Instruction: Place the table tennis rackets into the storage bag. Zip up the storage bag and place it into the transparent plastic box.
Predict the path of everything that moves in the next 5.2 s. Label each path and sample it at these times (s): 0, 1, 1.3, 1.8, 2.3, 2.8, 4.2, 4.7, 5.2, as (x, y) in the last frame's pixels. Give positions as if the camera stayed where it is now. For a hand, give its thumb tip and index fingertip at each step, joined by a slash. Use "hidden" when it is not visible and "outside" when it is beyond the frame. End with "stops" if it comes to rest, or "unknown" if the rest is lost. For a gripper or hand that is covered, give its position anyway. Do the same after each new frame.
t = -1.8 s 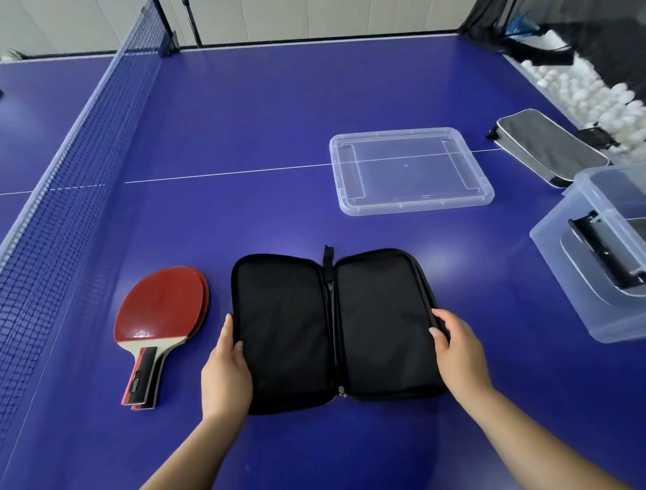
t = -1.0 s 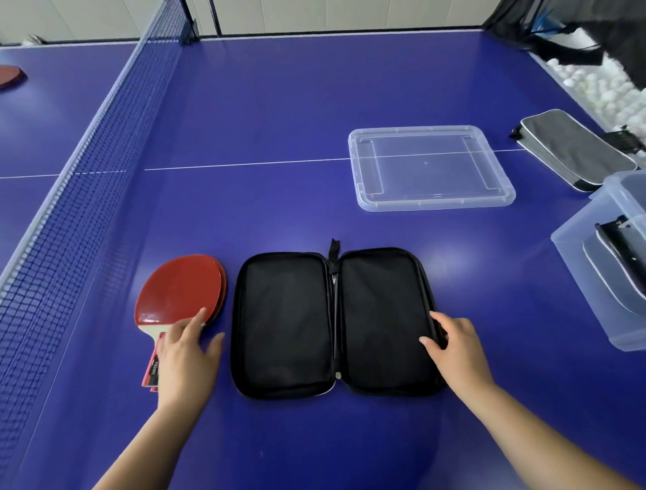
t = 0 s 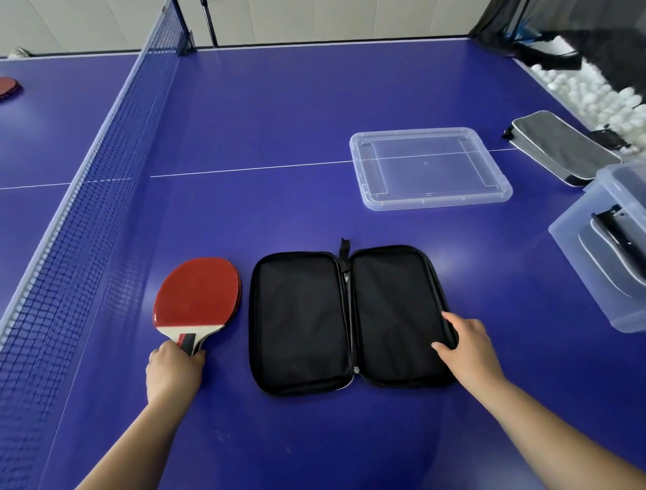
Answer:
stacked pair of red rackets with red-black handles: (197, 301) (375, 287) (388, 299) (387, 292) (395, 295) (394, 294) hidden hidden hidden
gray zippered racket bag with black lining: (350, 318) (338, 327) (347, 323) (351, 318) (353, 318) (355, 318) (403, 307) (413, 314) (400, 323)
left hand: (199, 355)/(180, 362) (388, 337)/(372, 340) (403, 346)/(385, 349) (407, 336)/(389, 339) (400, 333)/(386, 335) (284, 351)/(260, 348) (363, 290)/(338, 285) (387, 295)/(352, 265) (380, 308)/(349, 274)
right hand: (434, 342)/(445, 312) (442, 327)/(440, 297) (442, 329)/(439, 295) (442, 329)/(439, 293) (442, 328)/(440, 293) (441, 326)/(442, 295) (444, 296)/(442, 291) (449, 300)/(441, 287) (435, 303)/(427, 290)

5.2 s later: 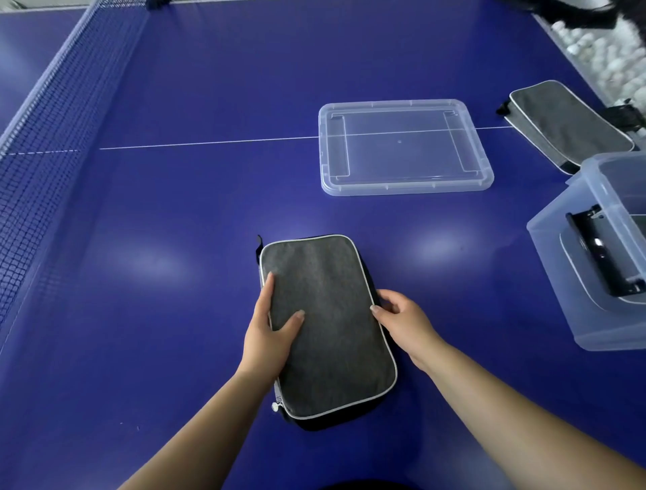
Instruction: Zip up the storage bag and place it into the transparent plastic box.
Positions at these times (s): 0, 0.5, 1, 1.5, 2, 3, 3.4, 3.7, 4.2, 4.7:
gray zippered racket bag with black lining: (326, 326) (274, 304) (281, 301) (282, 299) (282, 299) (299, 303) (301, 318) (303, 329) (296, 321) (302, 315)
left hand: (302, 311)/(272, 271) (263, 318)/(211, 319) (281, 314)/(224, 324) (287, 312)/(226, 320) (285, 309)/(223, 315) (277, 310)/(235, 277) (269, 320)/(249, 275) (273, 324)/(267, 274) (330, 343)/(293, 298) (345, 375)/(318, 305)
right hand: (372, 306)/(368, 291) (348, 366)/(351, 340) (337, 368)/(351, 353) (343, 366)/(345, 367) (353, 361)/(350, 364) (375, 353)/(371, 352) (392, 346)/(386, 343) (383, 345)/(380, 344) (367, 357)/(362, 360) (364, 357)/(360, 358)

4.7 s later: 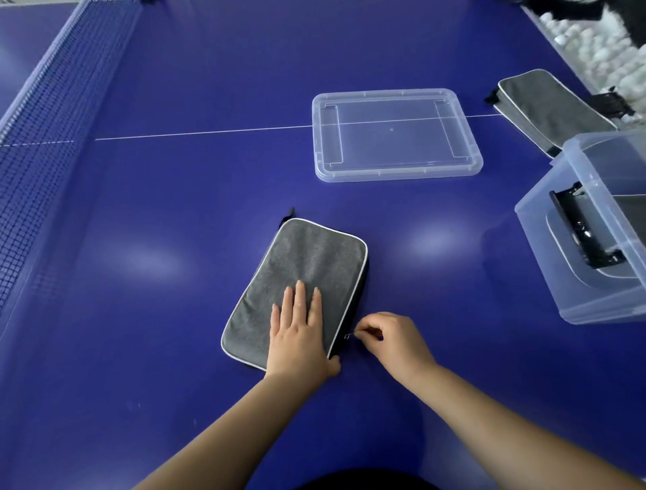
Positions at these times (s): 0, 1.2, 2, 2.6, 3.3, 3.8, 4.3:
gray zippered racket bag with black lining: (298, 293) (287, 294) (299, 333) (304, 331) (304, 331) (344, 335) (522, 300)
left hand: (340, 349)/(313, 283) (331, 272)/(301, 234) (350, 328)/(335, 270) (247, 324)/(219, 295) (253, 321)/(225, 286) (292, 319)/(262, 281) (449, 293)/(397, 242)
right hand: (358, 333)/(354, 334) (378, 323)/(376, 326) (382, 282)/(382, 284) (366, 330)/(393, 301) (360, 334)/(382, 301) (408, 348)/(430, 309) (625, 310)/outside

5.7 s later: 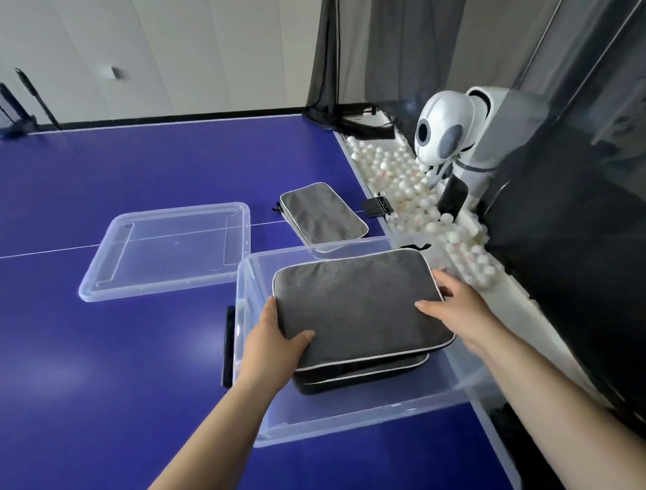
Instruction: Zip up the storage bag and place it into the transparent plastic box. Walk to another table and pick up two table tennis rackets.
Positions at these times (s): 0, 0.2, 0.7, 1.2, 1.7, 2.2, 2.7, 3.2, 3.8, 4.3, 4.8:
gray zippered racket bag with black lining: (360, 309) (356, 316) (354, 322) (355, 320) (350, 328) (350, 328) (350, 328) hidden hidden hidden hidden
left hand: (312, 331)/(284, 296) (313, 336)/(289, 310) (313, 336)/(288, 308) (318, 330)/(285, 301) (300, 402)/(294, 375) outside outside unknown
right hand: (417, 308)/(415, 279) (405, 319)/(404, 295) (401, 330)/(397, 304) (399, 321)/(399, 294) (432, 397)/(428, 372) outside outside outside unknown

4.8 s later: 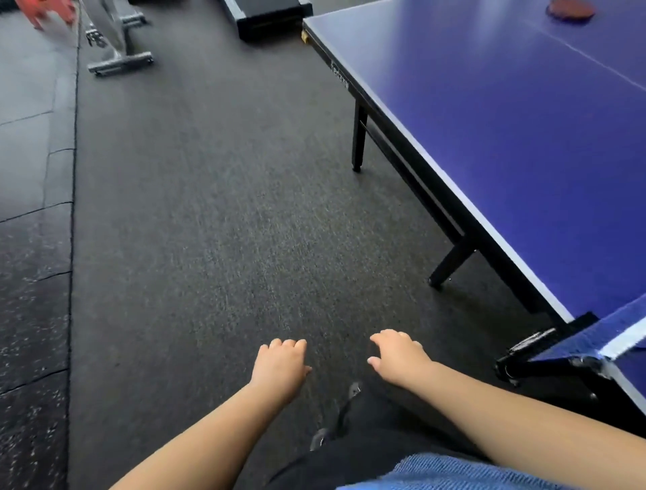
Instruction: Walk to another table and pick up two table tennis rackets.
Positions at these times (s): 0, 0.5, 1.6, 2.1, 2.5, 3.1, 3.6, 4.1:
left hand: (311, 365)/(302, 346) (297, 229)/(291, 219) (263, 83)/(261, 82) (254, 42)/(252, 44) (256, 18)/(258, 19) outside outside outside
right hand: (368, 357)/(374, 339) (350, 223)/(357, 219) (296, 86)/(304, 89) (280, 46)/(288, 51) (278, 21)/(286, 28) outside/(330, 4) outside outside

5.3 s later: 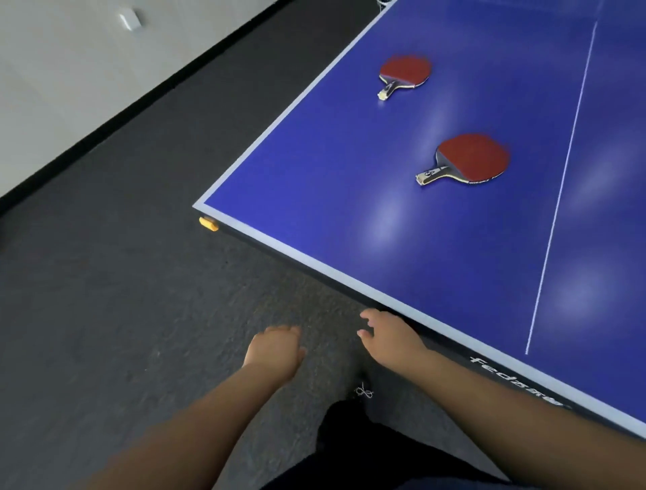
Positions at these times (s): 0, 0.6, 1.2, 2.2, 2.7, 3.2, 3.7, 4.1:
red racket with dark gray handle: (404, 74) (404, 74) (404, 74) (403, 71) (409, 84) (399, 138) (379, 134) (377, 131)
red racket with dark gray handle: (468, 161) (468, 161) (468, 161) (466, 161) (468, 161) (455, 160) (411, 137) (404, 144)
left hand: (304, 344)/(296, 332) (336, 212)/(333, 207) (360, 131)/(359, 124) (392, 96)/(383, 97) (402, 109)/(400, 110) (385, 180)/(383, 175) (370, 162)/(380, 175) (374, 159)/(383, 176)
right hand: (360, 329)/(362, 312) (382, 221)/(388, 217) (413, 167)/(431, 175) (422, 168)/(437, 180) (424, 171)/(436, 183) (417, 174)/(428, 181) (379, 158)/(394, 162) (375, 163)/(389, 170)

